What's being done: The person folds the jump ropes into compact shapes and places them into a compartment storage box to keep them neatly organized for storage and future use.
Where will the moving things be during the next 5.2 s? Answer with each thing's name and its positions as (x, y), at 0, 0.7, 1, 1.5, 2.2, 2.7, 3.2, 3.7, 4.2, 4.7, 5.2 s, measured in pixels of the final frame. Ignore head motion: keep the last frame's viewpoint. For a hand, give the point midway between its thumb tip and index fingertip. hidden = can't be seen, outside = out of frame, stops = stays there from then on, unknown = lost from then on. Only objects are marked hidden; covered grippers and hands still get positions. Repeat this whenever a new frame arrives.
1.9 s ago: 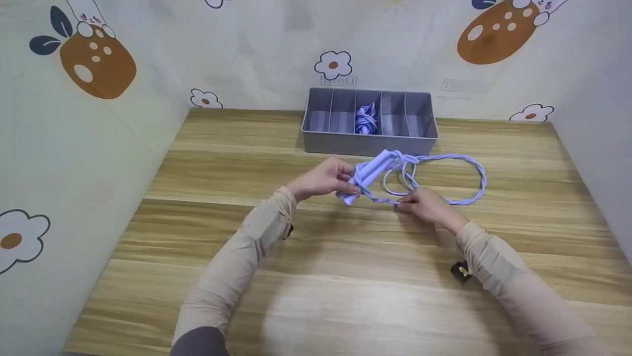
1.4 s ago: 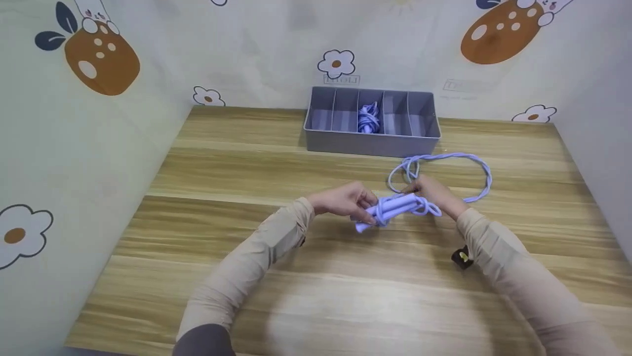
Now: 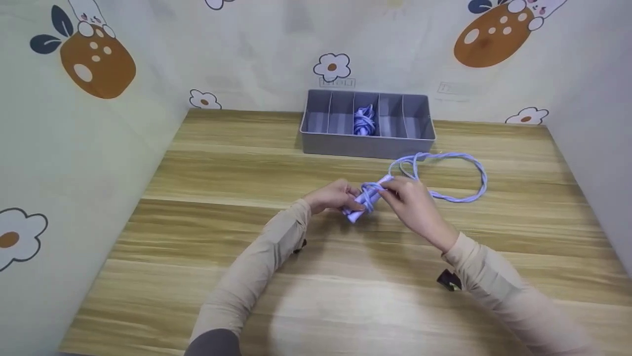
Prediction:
light purple jump rope: (368, 197) (363, 190) (356, 184) (349, 172) (354, 167) (375, 187) (386, 219) (385, 230) (376, 220) (363, 195) (360, 186)
left hand: (359, 212) (354, 206) (348, 200) (343, 189) (350, 184) (363, 206) (367, 234) (370, 241) (364, 232) (355, 212) (353, 204)
right hand: (375, 193) (381, 202) (382, 210) (383, 216) (392, 212) (385, 191) (383, 190) (377, 180) (374, 170) (374, 188) (373, 209)

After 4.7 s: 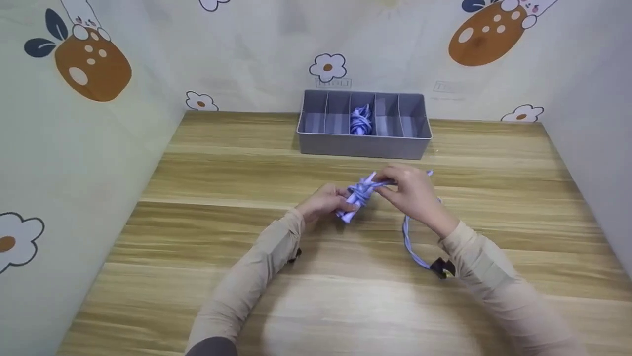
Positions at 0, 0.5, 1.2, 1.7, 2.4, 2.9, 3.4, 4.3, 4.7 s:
light purple jump rope: (360, 195) (357, 185) (348, 173) (338, 156) (343, 161) (367, 185) (381, 219) (373, 222) (368, 208)
left hand: (352, 211) (350, 204) (344, 191) (337, 174) (342, 180) (359, 204) (364, 235) (361, 235) (357, 222)
right hand: (371, 187) (370, 208) (377, 213) (382, 215) (391, 223) (397, 214) (393, 200) (379, 171) (377, 170)

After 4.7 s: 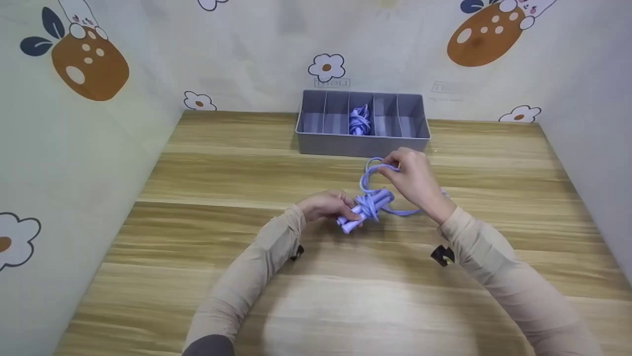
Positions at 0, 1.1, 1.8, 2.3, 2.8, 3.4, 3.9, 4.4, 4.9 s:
light purple jump rope: (367, 208) (358, 175) (340, 154) (367, 178) (379, 220) (370, 232) (365, 203) (356, 185) (344, 160)
left hand: (356, 223) (350, 194) (338, 173) (358, 198) (363, 237) (355, 243) (352, 218) (347, 201) (340, 179)
right hand: (376, 170) (371, 199) (378, 219) (379, 227) unknown

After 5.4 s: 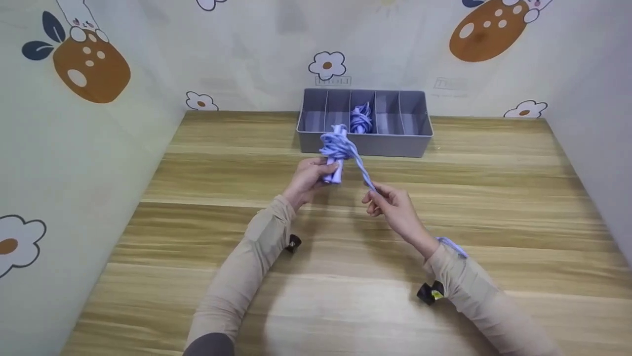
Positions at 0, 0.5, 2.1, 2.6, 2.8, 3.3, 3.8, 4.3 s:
light purple jump rope: (337, 149) (333, 143) (384, 214) (379, 226) (373, 216) (363, 197) (355, 187) (360, 188)
left hand: (334, 167) (330, 161) (365, 227) (358, 235) (355, 225) (348, 215) (342, 204) (348, 206)
right hand: (364, 191) (363, 205) (375, 202) (368, 187) (364, 183) (365, 182) (379, 200) (384, 211)

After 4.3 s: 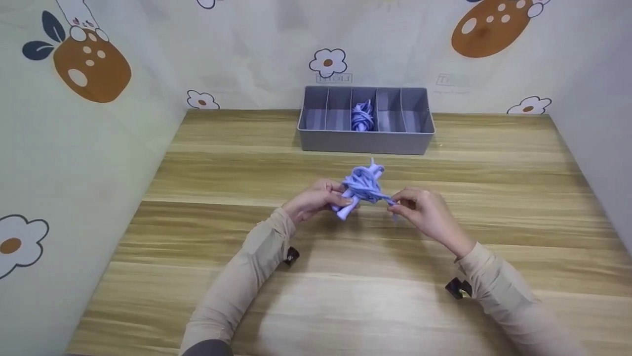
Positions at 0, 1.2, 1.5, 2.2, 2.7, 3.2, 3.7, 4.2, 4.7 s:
light purple jump rope: (361, 186) (377, 213) (375, 215) (372, 216) (368, 216) (367, 213) (363, 206) (362, 204) (367, 196)
left hand: (349, 204) (356, 227) (356, 231) (351, 232) (346, 230) (345, 228) (342, 217) (342, 217) (348, 215)
right hand: (385, 209) (395, 193) (394, 193) (396, 192) (386, 192) (388, 197) (387, 195) (381, 199) (390, 192)

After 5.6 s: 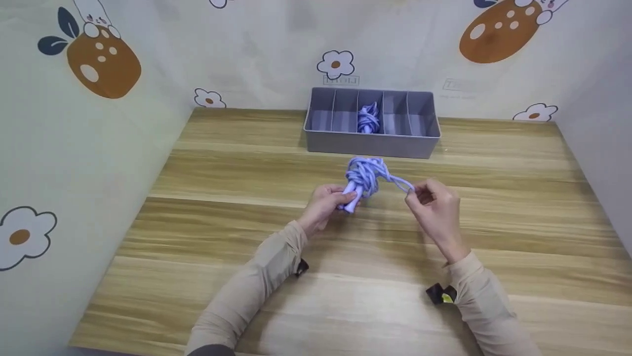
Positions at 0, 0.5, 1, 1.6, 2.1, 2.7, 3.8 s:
light purple jump rope: (363, 178) (370, 162) (376, 148) (389, 127) (401, 107) (399, 104) (396, 101)
left hand: (353, 197) (363, 181) (366, 168) (377, 146) (390, 128) (392, 127) (390, 109)
right hand: (409, 195) (382, 196) (383, 174) (397, 148) (406, 125) (407, 115) (394, 107)

